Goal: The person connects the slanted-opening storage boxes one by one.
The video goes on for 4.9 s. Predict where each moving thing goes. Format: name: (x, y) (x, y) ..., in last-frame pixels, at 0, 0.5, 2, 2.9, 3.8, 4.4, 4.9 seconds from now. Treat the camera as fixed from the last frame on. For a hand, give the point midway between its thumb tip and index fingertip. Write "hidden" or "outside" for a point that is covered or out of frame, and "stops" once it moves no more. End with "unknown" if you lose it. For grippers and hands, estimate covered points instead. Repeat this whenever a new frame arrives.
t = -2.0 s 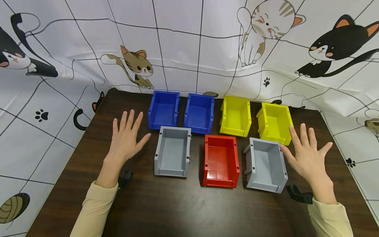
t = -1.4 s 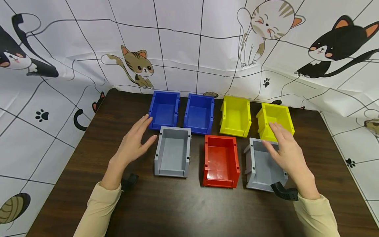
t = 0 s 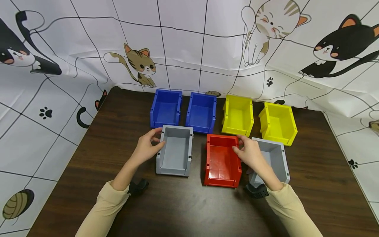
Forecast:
red storage box: (223, 161) (223, 161) (212, 149) (210, 148) (210, 149) (208, 148) (206, 153)
right hand: (233, 141) (233, 141) (224, 128) (221, 127) (222, 132) (188, 141) (187, 148)

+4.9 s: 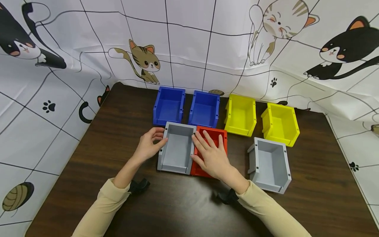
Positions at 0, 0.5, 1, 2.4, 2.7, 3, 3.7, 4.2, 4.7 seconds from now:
gray storage box: (270, 165) (270, 165) (270, 165) (270, 165) (270, 165) (271, 165) (271, 165) (269, 163) (261, 157)
right hand: (190, 146) (189, 146) (207, 135) (284, 143) (288, 150) (284, 154) (282, 155) (284, 154) (274, 146)

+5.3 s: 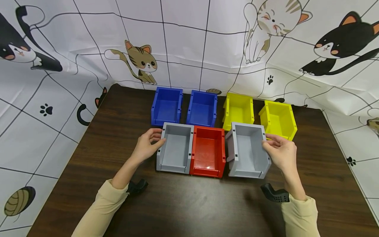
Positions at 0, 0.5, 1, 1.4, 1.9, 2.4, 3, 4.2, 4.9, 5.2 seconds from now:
right hand: (261, 139) (260, 137) (259, 139) (258, 136) (258, 135) (257, 140) (258, 139) (257, 140) (225, 142) (224, 143)

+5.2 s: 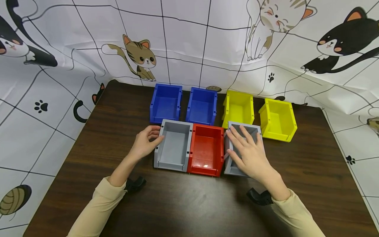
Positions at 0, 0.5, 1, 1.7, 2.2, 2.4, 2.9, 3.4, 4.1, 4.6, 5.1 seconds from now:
gray storage box: (245, 149) (243, 151) (241, 152) stops
yellow storage box: (278, 120) (278, 120) (278, 120) (278, 120) (278, 120) (278, 120) (278, 120) (278, 119) (278, 119) (280, 121) (290, 127)

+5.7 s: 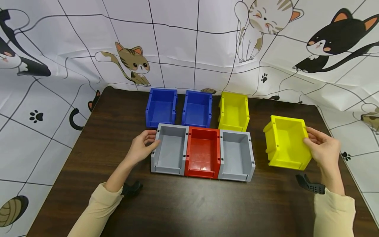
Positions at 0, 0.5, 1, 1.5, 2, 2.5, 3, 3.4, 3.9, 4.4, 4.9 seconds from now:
yellow storage box: (288, 143) (280, 152) (278, 153) (277, 152) (276, 153) (275, 153) (274, 154) (270, 157) (269, 158) (272, 159) (272, 159)
right hand: (303, 134) (294, 140) (291, 140) (290, 141) (288, 143) (259, 144) (248, 151) (243, 154) (246, 151) (257, 118) (248, 104)

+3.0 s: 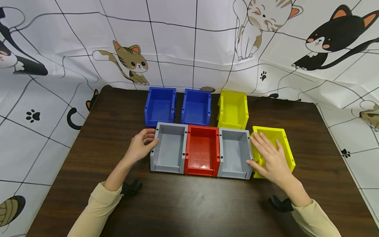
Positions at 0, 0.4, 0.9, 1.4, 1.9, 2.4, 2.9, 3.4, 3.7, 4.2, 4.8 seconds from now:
gray storage box: (169, 147) (169, 148) (169, 149) (169, 148) (169, 151) (170, 151) (170, 152) (171, 152) (170, 152) (170, 152) (162, 151)
yellow storage box: (273, 152) (269, 155) (268, 156) (271, 157) (271, 157) (271, 157) (271, 157) (271, 157) (271, 157) (271, 157) (263, 157)
yellow storage box: (233, 110) (233, 110) (233, 110) (233, 110) (233, 110) (234, 112) (234, 111) (234, 112) (238, 112) (256, 110) (281, 110)
left hand: (156, 136) (156, 136) (156, 136) (155, 136) (155, 139) (156, 139) (156, 139) (156, 139) (156, 139) (156, 139) (146, 138)
right hand: (248, 149) (243, 152) (245, 150) (256, 116) (247, 102) (246, 103) (243, 104) (243, 105) (247, 104) (266, 102) (292, 102)

